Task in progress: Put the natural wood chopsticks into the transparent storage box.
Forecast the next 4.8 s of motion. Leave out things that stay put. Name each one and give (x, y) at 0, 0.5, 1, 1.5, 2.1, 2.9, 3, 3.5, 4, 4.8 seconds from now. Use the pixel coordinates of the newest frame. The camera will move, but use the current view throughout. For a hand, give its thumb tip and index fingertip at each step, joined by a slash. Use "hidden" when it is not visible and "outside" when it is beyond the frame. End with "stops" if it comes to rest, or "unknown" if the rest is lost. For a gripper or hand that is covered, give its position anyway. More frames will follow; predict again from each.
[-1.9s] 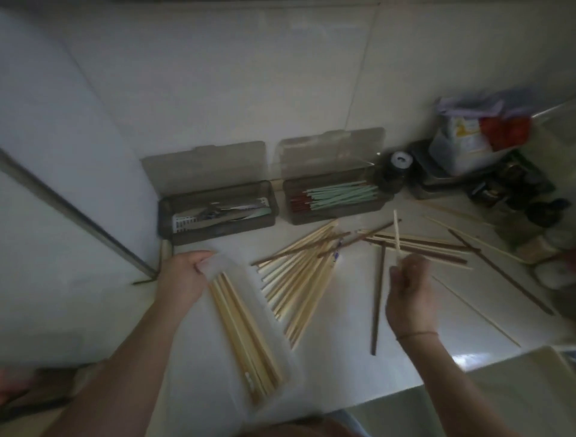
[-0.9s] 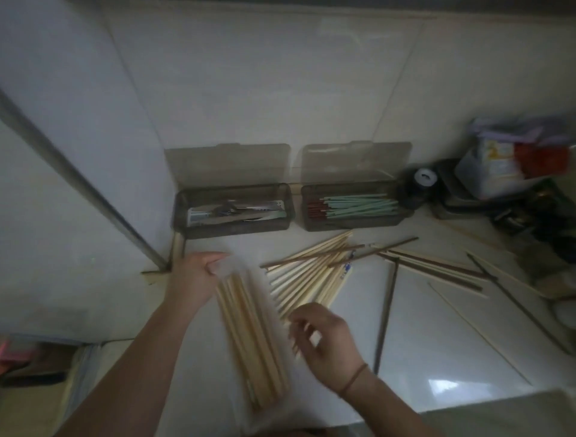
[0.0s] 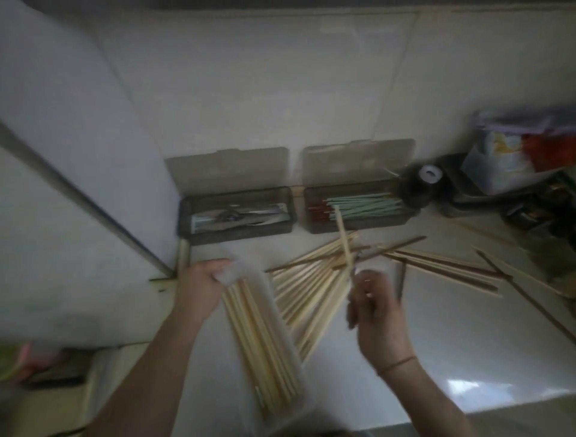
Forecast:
natural wood chopstick: (349, 263) (248, 340) hidden hidden hidden hidden hidden hidden hidden hidden
natural wood chopstick: hidden hidden (331, 314) (342, 336) (352, 337) (253, 341) (254, 341) hidden hidden hidden
wood chopstick with blue pattern: (328, 314) (328, 314) (330, 310) (339, 332) (337, 344) (337, 344) (337, 344) (340, 345) (340, 280) (235, 356)
left hand: (244, 264)/(239, 269) (229, 268)/(232, 263) (231, 264)/(232, 264) (225, 268)/(231, 261) (224, 267)/(232, 261) (216, 269)/(229, 261) (218, 268)/(231, 262) (228, 268)/(232, 262) (224, 272)/(233, 263) (209, 279)/(210, 266)
right hand: (359, 293)/(352, 284) (243, 358)/(238, 347) (328, 313)/(322, 305) (349, 339)/(342, 337) (353, 345)/(339, 342) (256, 329)/(242, 313) (252, 337)/(241, 316) (333, 323)/(348, 322) (332, 284)/(325, 291) (257, 338)/(246, 336)

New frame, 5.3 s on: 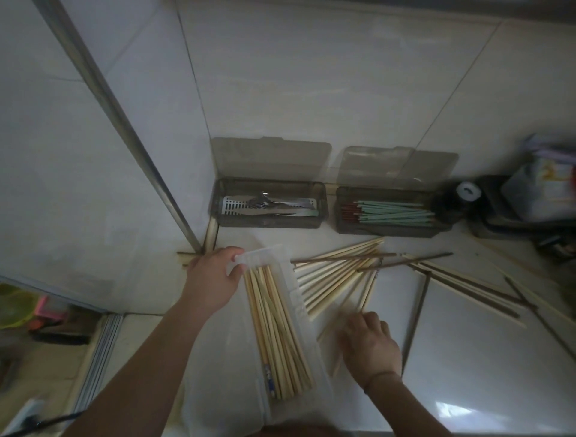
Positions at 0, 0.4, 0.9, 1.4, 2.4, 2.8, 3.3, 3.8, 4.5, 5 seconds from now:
natural wood chopstick: (354, 323) (377, 338) (286, 303) (282, 332) hidden hidden hidden hidden hidden hidden
wood chopstick with purple pattern: (360, 320) (383, 338) (365, 322) (365, 322) (311, 302) (274, 327) stops
natural wood chopstick: (340, 308) (340, 308) (340, 308) (340, 308) (340, 308) (340, 308) (341, 310) (350, 350) (279, 333) hidden
right hand: (341, 332)/(348, 323) (376, 338)/(378, 327) (295, 322)/(282, 317) (288, 316)/(280, 311) (307, 314)/(300, 302) (269, 338)/(267, 324) (332, 306)/(344, 312) (343, 351)/(357, 366) (276, 345)/(277, 346) (332, 324)/(338, 303)

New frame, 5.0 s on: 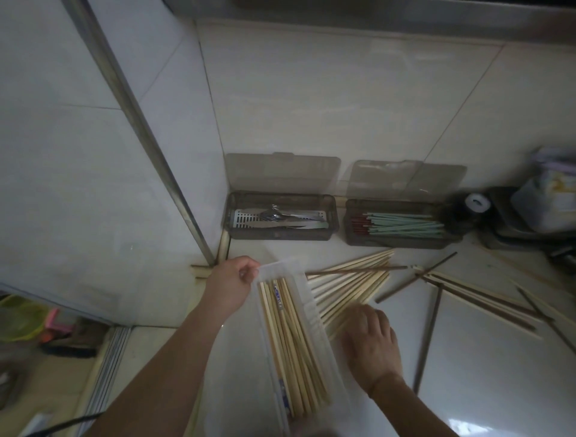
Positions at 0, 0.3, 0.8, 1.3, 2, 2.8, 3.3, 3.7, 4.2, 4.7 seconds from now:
natural wood chopstick: (362, 306) (368, 320) (370, 335) (376, 314) (292, 340) hidden hidden hidden hidden hidden
natural wood chopstick: (357, 305) (366, 320) (367, 331) (367, 331) (367, 331) (364, 320) (286, 341) hidden hidden hidden
natural wood chopstick: hidden hidden hidden hidden hidden hidden hidden hidden (357, 306) (373, 346)
right hand: (346, 337)/(350, 316) (357, 334)/(361, 320) (369, 337)/(373, 328) (372, 320)/(372, 319) (281, 352)/(272, 348) (363, 321)/(365, 313) (276, 354)/(272, 335) (340, 302)/(331, 294) (343, 334)/(348, 316) (367, 350)/(366, 336)

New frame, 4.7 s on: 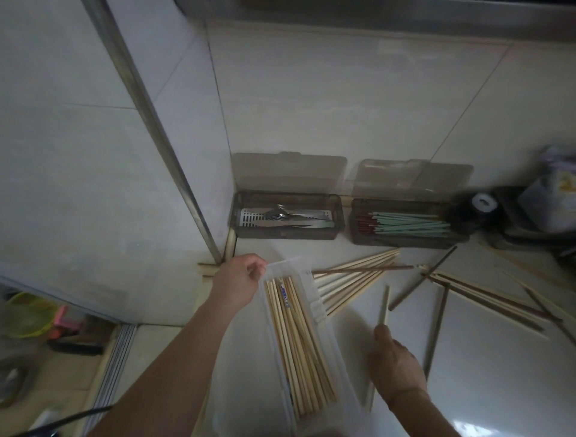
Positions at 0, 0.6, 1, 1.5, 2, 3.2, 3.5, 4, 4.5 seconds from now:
natural wood chopstick: (379, 345) (298, 334) hidden hidden hidden hidden hidden hidden hidden
natural wood chopstick: hidden hidden hidden (358, 266) (353, 263) (296, 327) hidden hidden hidden
dark brown chopstick: (363, 269) (363, 269) (363, 269) (360, 268) (355, 259) (340, 257) stops
right hand: (374, 348)/(373, 334) (297, 345)/(291, 337) (312, 308)/(305, 303) (377, 269)/(369, 262) (344, 265)/(343, 266) (292, 336)/(282, 313) (299, 318)/(288, 313) (350, 305)/(346, 290) (364, 311)/(361, 310)

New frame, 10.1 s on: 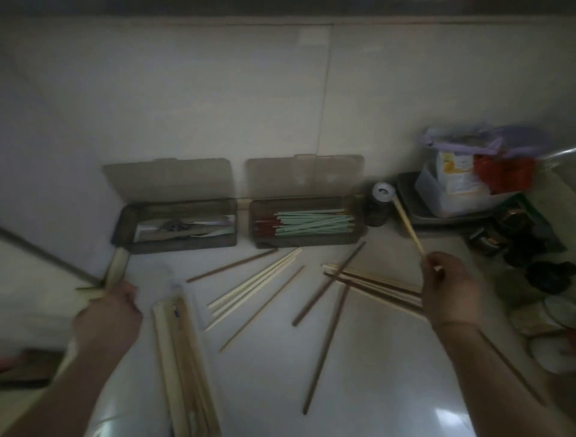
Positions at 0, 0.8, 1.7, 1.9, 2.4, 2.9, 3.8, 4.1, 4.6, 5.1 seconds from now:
pale wood chopstick: (252, 291) (252, 291) (256, 290) (263, 323) (270, 332) (376, 330) (279, 301) (136, 327) hidden hidden

